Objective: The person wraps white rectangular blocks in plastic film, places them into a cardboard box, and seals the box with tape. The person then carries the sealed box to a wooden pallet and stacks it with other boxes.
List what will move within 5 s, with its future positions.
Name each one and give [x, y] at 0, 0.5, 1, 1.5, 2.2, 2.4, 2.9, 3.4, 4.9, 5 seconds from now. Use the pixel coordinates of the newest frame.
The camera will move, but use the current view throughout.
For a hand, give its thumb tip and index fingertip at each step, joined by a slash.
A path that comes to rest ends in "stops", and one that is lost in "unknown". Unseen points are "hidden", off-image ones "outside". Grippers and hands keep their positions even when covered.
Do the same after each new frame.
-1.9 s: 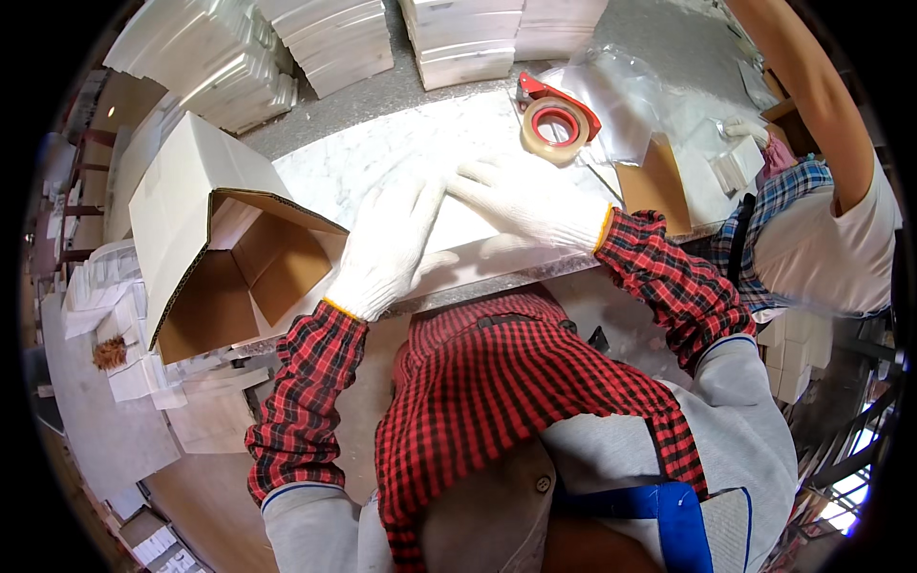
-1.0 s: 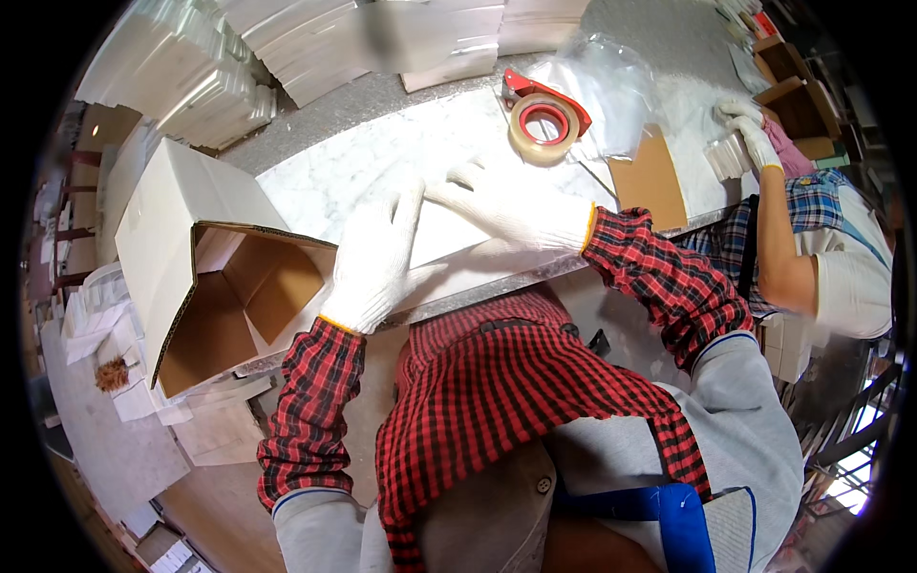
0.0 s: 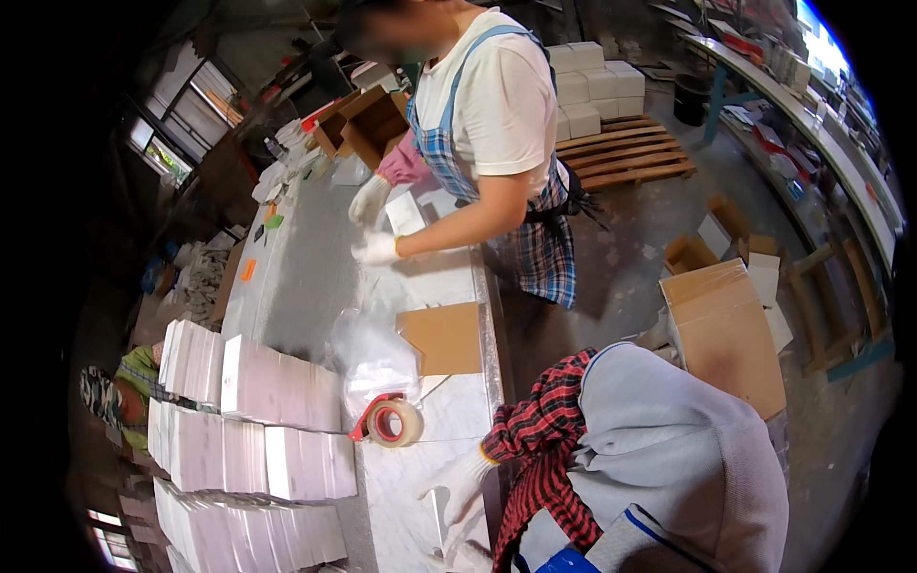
film-wrapped bundle of white blocks: [434, 524] [448, 527] [453, 521] [459, 511] [506, 561] outside outside outside hidden hidden
left hand: [463, 526]/[425, 532] [489, 544]/[429, 558] [458, 535]/[425, 547] outside outside outside outside outside outside outside
right hand: [448, 520]/[418, 497] [470, 516]/[417, 490] [467, 520]/[391, 506] [482, 508]/[422, 525] [513, 562]/[481, 562] outside outside outside outside outside

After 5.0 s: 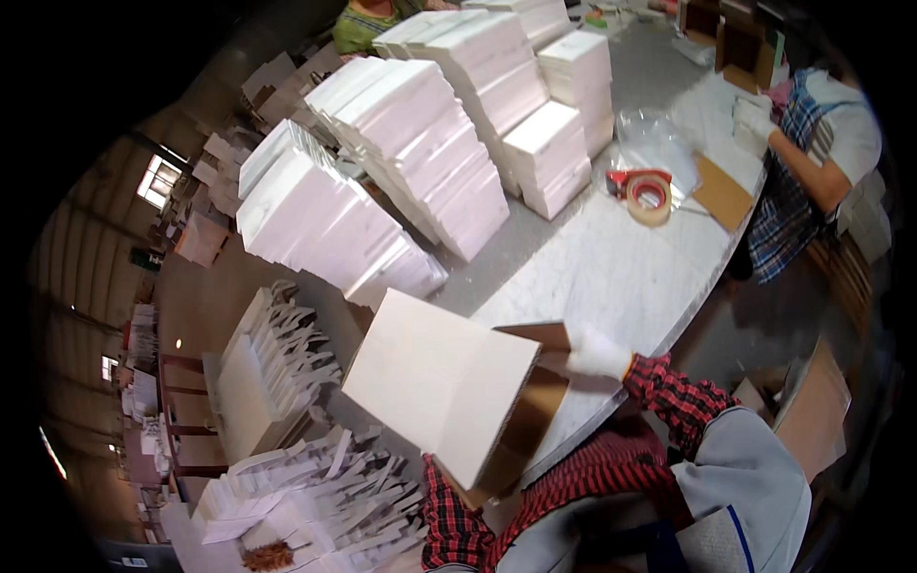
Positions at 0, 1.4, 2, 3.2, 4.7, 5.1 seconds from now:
white cardboard box with brown interior: [456, 390] [466, 417] [444, 424] [480, 373] [452, 412] [457, 408]
brown cardboard sheet: [721, 192] [721, 192] [711, 192] hidden [455, 402] [474, 416]
left hand: [402, 409]/[411, 388] [544, 498]/[506, 453] [504, 492]/[470, 466] [527, 477]/[488, 455] [555, 480]/[530, 454] [525, 459]/[499, 453]
right hand: [549, 365]/[535, 336] [524, 366]/[526, 385] [734, 234]/[712, 186] [692, 216]/[671, 190] [493, 438]/[492, 431] [512, 493]/[503, 489]

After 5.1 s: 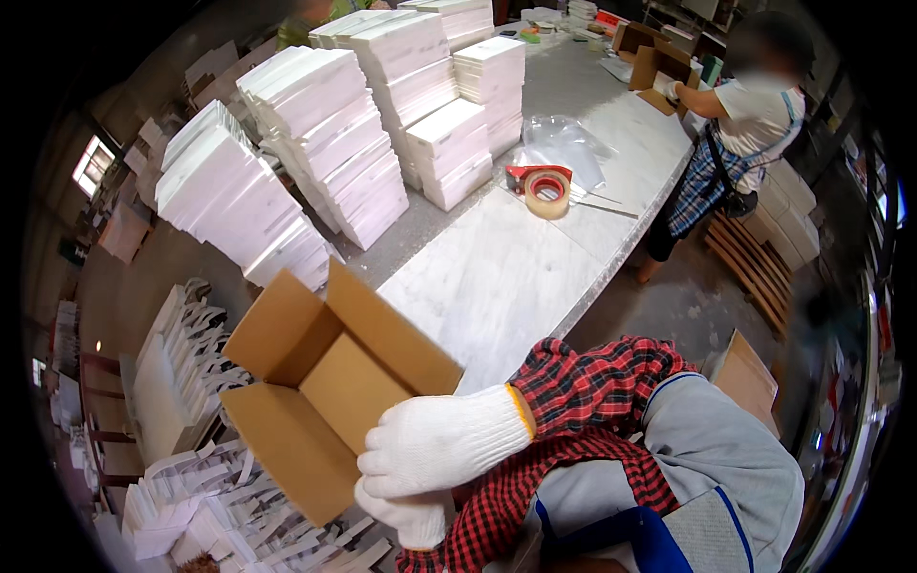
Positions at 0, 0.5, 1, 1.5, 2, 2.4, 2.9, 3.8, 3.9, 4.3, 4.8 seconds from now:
white cardboard box with brown interior: [341, 387] [345, 407] stops
clear plastic film strip: hidden hidden hidden hidden [573, 153] [568, 148] [585, 139] [577, 201] [563, 214] [573, 229] [518, 235]
left hand: [419, 449]/[392, 443] [455, 450]/[399, 451] [556, 226]/[536, 232] [565, 242]/[545, 237] [545, 234]/[534, 225] [566, 225]/[556, 217] [576, 162]/[581, 167] [500, 236]/[503, 253] [471, 300]/[478, 321] [504, 519]/[510, 530] [532, 429]/[535, 439]
right hand: [402, 478]/[392, 474] [557, 219]/[536, 208] [550, 179]/[550, 180] [545, 184]/[546, 181] [566, 132]/[563, 131] [591, 134]/[590, 136] [600, 147]/[611, 147] [606, 117]/[604, 123] [596, 106]/[594, 108] [580, 61]/[582, 61] [511, 50]/[521, 58]

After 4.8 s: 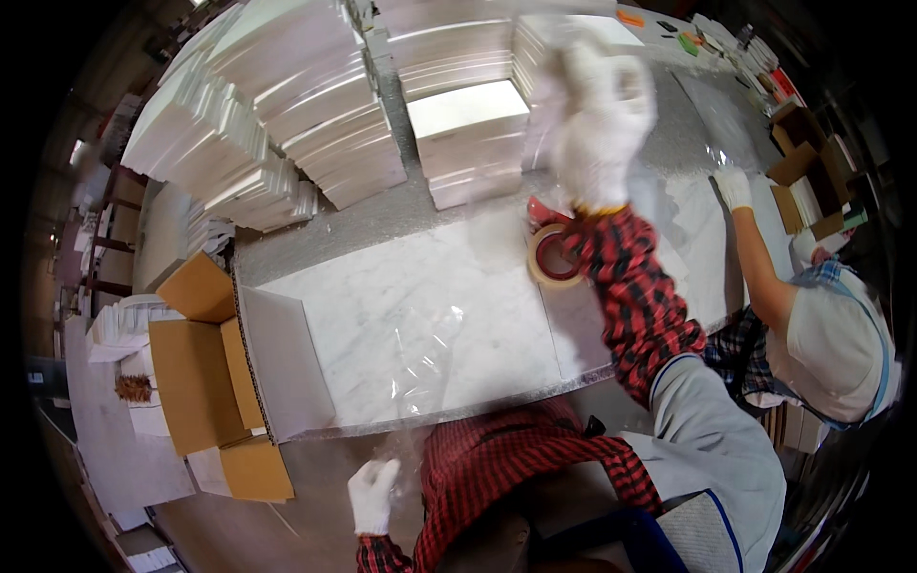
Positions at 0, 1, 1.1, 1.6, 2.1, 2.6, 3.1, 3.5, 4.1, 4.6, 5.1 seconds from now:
clear plastic film strip: [444, 322] [430, 339] [428, 340] [425, 340] [426, 337] [426, 336] [426, 340] [424, 346] [417, 361] [411, 418] [561, 425]
left hand: [393, 464]/[393, 471] [385, 432]/[391, 435] [384, 429]/[391, 433] [393, 432]/[397, 432] [390, 425]/[392, 420] [395, 439]/[394, 435] [394, 463]/[393, 461] [388, 461]/[390, 459] [367, 482]/[369, 479] [409, 452]/[368, 386] [540, 449]/[544, 443]
right hand: [587, 47]/[599, 70] [434, 213]/[433, 209] [427, 199]/[424, 193] [439, 139]/[442, 152] [423, 248]/[459, 219] [443, 208]/[458, 199] [422, 136]/[428, 145] [422, 246]/[441, 227] [440, 306]/[436, 305] [410, 368]/[431, 350] [568, 399]/[583, 393]

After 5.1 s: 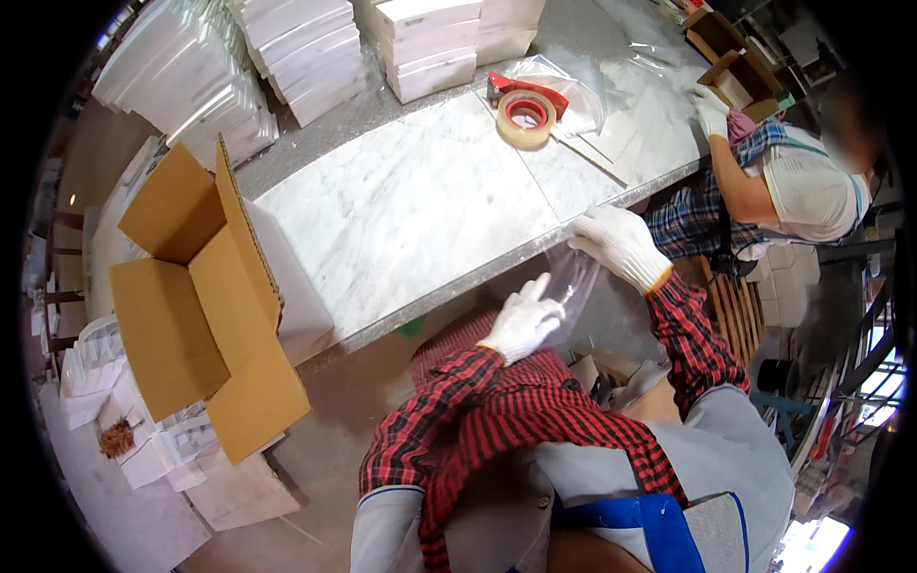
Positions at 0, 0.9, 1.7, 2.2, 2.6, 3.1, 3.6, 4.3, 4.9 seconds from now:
clear plastic film strip: [569, 279] [439, 221] [447, 246] [423, 220] [414, 205] [425, 197] [418, 209] [416, 210] [410, 227]
white rectangular block: [427, 6] [427, 6] [427, 6] [427, 6] [427, 6] [427, 6] [418, 14] [415, 1] [395, 103]
left hand: [554, 319]/[555, 314] [428, 269]/[417, 270] [462, 312]/[458, 304] [412, 239]/[382, 225] [388, 217]/[352, 201] [403, 231]/[389, 207] [403, 229]/[396, 215] [401, 222]/[393, 210] [374, 222]/[376, 197]
right hand: [571, 240]/[582, 234] [397, 163]/[380, 145] [491, 238]/[448, 198] [445, 198]/[409, 160] [440, 217]/[414, 186] [434, 225]/[411, 203] [429, 24]/[418, 5] [433, 0]/outside [436, 93]/[421, 93]

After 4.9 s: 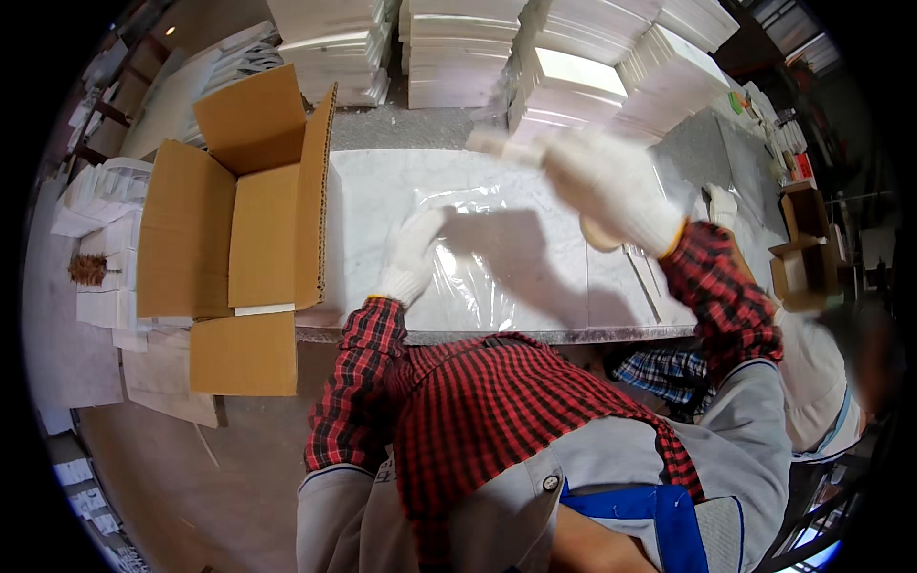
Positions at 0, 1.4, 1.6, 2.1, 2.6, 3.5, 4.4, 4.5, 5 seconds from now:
clear plastic film strip: [466, 258] [463, 315] [466, 312] [492, 233] [487, 281] [468, 314] [484, 285] [485, 282] [478, 260]
white rectangular block: [523, 148] [465, 267] [472, 266] [473, 268] [491, 267] [488, 262] [474, 256] stops
left hand: [436, 234]/[451, 213] [443, 360]/[428, 363] [427, 277]/[406, 256] [457, 205]/[449, 195] [449, 258]/[460, 254] [506, 284]/[518, 249] [496, 286]/[527, 285] [498, 285]/[526, 282] [519, 297]/[522, 252]
right hand: [563, 162]/[551, 153] [483, 286]/[457, 250] [479, 285]/[456, 249] [477, 288]/[461, 253] [515, 233]/[499, 199] [487, 350]/[482, 341] [568, 175]/[569, 138] [586, 115]/[587, 76] [593, 103]/[576, 53]

